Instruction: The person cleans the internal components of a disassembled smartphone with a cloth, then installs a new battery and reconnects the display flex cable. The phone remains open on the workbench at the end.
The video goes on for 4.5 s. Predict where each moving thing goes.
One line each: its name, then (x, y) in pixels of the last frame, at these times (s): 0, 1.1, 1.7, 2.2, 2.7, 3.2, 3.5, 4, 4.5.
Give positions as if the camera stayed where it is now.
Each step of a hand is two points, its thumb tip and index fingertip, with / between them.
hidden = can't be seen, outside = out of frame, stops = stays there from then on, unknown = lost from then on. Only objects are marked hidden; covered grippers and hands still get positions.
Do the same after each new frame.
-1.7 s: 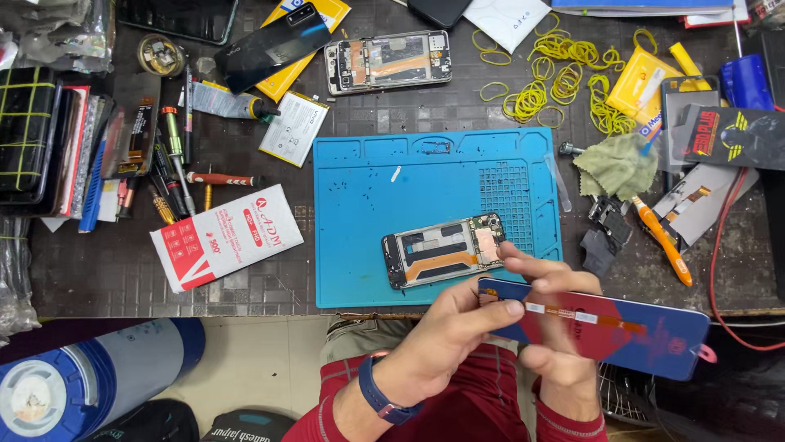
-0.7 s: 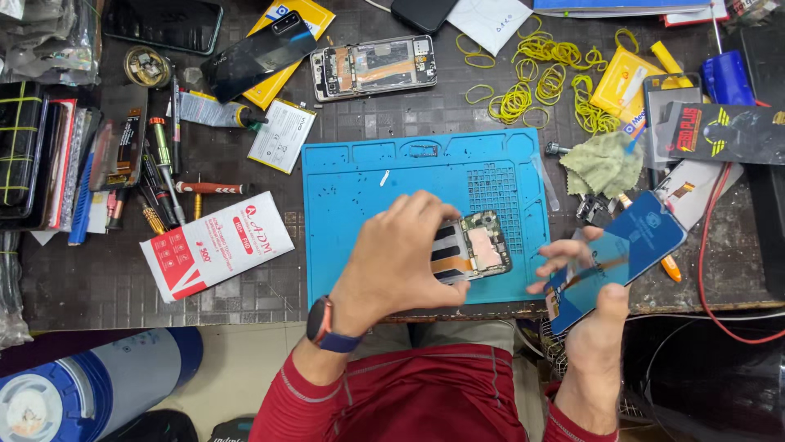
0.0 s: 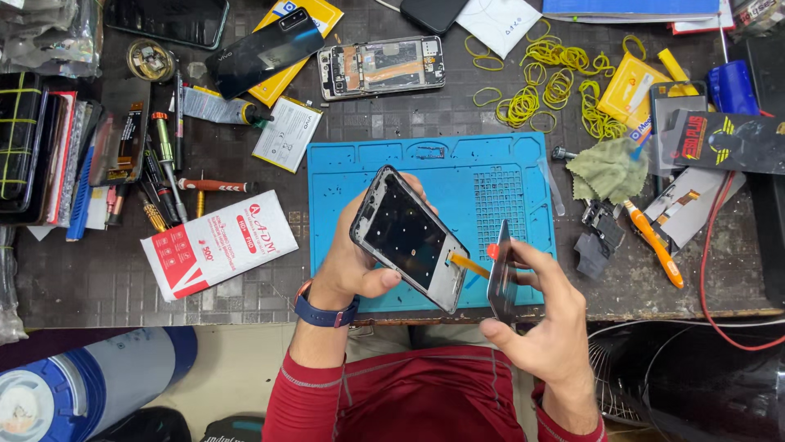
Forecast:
replacement display with flex cable and red tab: (500, 275) (488, 277) (488, 274) (485, 272) (464, 271) (454, 259) (446, 258) stops
left hand: (399, 275)/(419, 197) (414, 281)/(426, 194) (407, 278)/(421, 195) (407, 283)/(423, 197) (422, 297)/(439, 211) (428, 309)/(444, 216) stops
right hand: (478, 321)/(515, 241) (477, 327)/(491, 249) (469, 317)/(497, 243) (465, 313)/(495, 240) (449, 318)/(480, 236) (433, 311)/(472, 238) (428, 310)/(461, 244) (426, 312)/(454, 249) (428, 318)/(455, 249)

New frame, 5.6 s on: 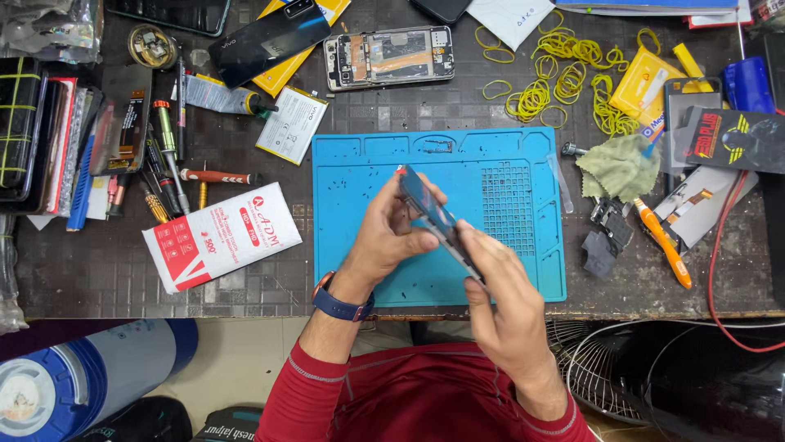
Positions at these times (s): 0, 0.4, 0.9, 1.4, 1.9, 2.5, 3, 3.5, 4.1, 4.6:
open smartphone chassis with circuit board: (439, 233) (439, 231) (437, 224) (425, 218) (430, 221) (434, 226) (429, 228) stops
left hand: (436, 244)/(432, 188) (433, 229)/(454, 186) (418, 235)/(456, 182) (414, 243)/(445, 187) (421, 251)/(448, 187) (391, 219)/(444, 181) (380, 214)/(436, 181) (387, 216)/(432, 183) stops
right hand: (467, 276)/(470, 234) (486, 262)/(468, 230) (477, 262)/(514, 229) (428, 242)/(427, 212) (431, 236)/(437, 209) (436, 247)/(452, 207) (438, 242)/(433, 208) (434, 238)/(436, 220) (433, 240)/(431, 218) (432, 238)/(428, 219)

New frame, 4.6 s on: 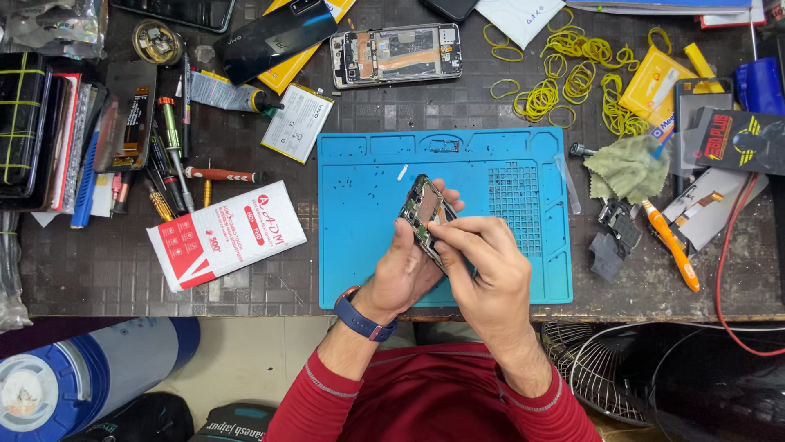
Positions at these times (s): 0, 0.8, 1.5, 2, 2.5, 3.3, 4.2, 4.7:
open smartphone chassis with circuit board: (434, 226) (435, 220) (437, 221) (436, 219) (425, 225) (439, 237) (430, 217) (433, 209)
white phone battery: (296, 123) (296, 123) (296, 123) (296, 123) (296, 123) (296, 123) (296, 123) (274, 137)
left hand: (394, 221)/(441, 185) (376, 211)/(442, 182) (385, 214)/(441, 182) (390, 216)/(446, 184) (358, 197)/(432, 180) (436, 249)/(465, 181) (407, 191)/(452, 179) (422, 204)/(461, 184)
right hand: (440, 241)/(436, 222) (426, 261)/(439, 226) (430, 252)/(444, 225) (430, 254)/(443, 223) (431, 259)/(459, 216) (480, 254)/(481, 236) (267, 172)/(286, 134) (296, 157)/(315, 72)

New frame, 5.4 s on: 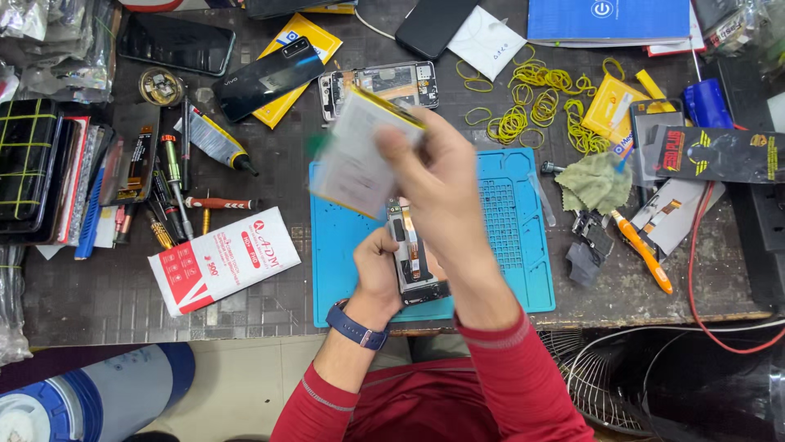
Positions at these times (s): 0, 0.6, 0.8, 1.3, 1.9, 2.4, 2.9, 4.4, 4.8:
open smartphone chassis with circuit board: (415, 252) (413, 220) (414, 222) (416, 224) (411, 226) (409, 231) (414, 233) (448, 241) (448, 242)
white phone battery: (364, 152) (434, 248) (429, 247) (425, 246) (421, 244) (422, 240) (425, 242) (448, 255) (448, 254)
left hand: (401, 240)/(425, 224) (393, 239)/(426, 210) (394, 240)/(423, 211) (394, 226)/(439, 198) (408, 235)/(433, 192) (402, 228)/(432, 190) (406, 228)/(433, 193) (444, 244)/(457, 229) (442, 244)/(456, 225)
right hand: (389, 140)/(379, 131) (438, 249)/(455, 206) (434, 247)/(453, 204) (432, 248)/(449, 214) (423, 255)/(445, 211) (431, 257)/(451, 215) (436, 276)/(440, 262) (462, 222)/(454, 212) (461, 217)/(455, 210)

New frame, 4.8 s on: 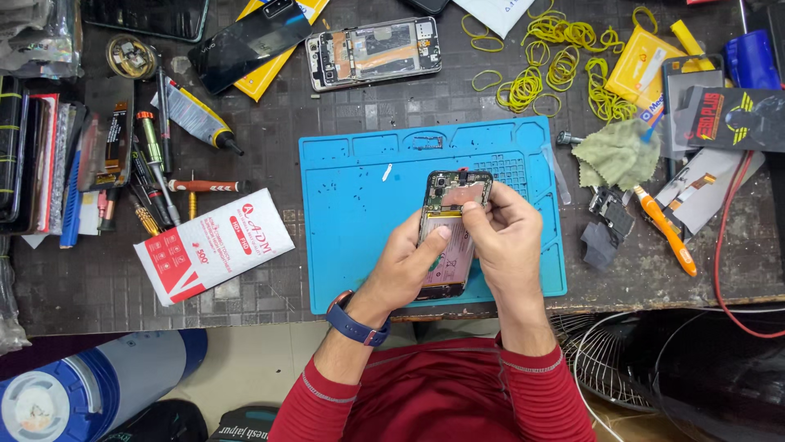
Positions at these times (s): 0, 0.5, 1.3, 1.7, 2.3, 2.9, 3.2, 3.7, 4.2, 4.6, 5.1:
open smartphone chassis with circuit board: (451, 227) (418, 206) (438, 298) (439, 296) (454, 282) (457, 256) (460, 254) (465, 255) stops
white phone battery: (446, 250) (429, 232) (470, 307) (471, 306) (466, 284) hidden hidden hidden hidden hidden hidden
left hand: (445, 231)/(462, 209) (426, 223)/(426, 171) (419, 260)/(421, 273) (421, 269)/(420, 273) (431, 271)/(432, 257) (422, 247)/(441, 230) (429, 236)/(445, 223) (437, 232)/(449, 222) stops
right hand: (467, 200)/(461, 192) (427, 266)/(451, 206) (494, 315)/(491, 303) (496, 315)/(489, 301) (477, 299)/(485, 284) (501, 281)/(506, 261) (485, 271)/(478, 257) (476, 261)/(471, 253) (474, 260)/(472, 258) stops

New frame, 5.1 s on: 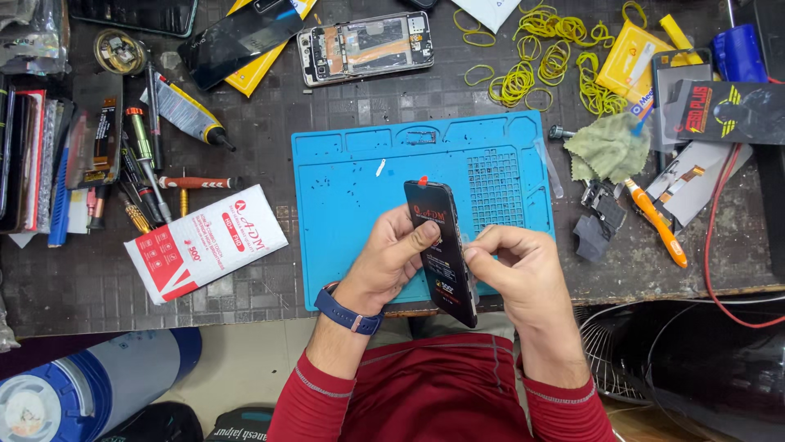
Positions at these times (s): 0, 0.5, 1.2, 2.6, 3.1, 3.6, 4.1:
replacement display with flex cable and red tab: (440, 253) (442, 252) (443, 251) (438, 226) (444, 224) stops
left hand: (432, 226)/(446, 218) (434, 226)/(447, 217) (434, 226)/(446, 218) (420, 205)/(435, 196) (421, 211)/(440, 199) stops
right hand: (469, 254)/(470, 254) (471, 254)/(472, 255) (470, 253)/(473, 256) (464, 256)/(460, 245) (465, 252)/(464, 234) stops

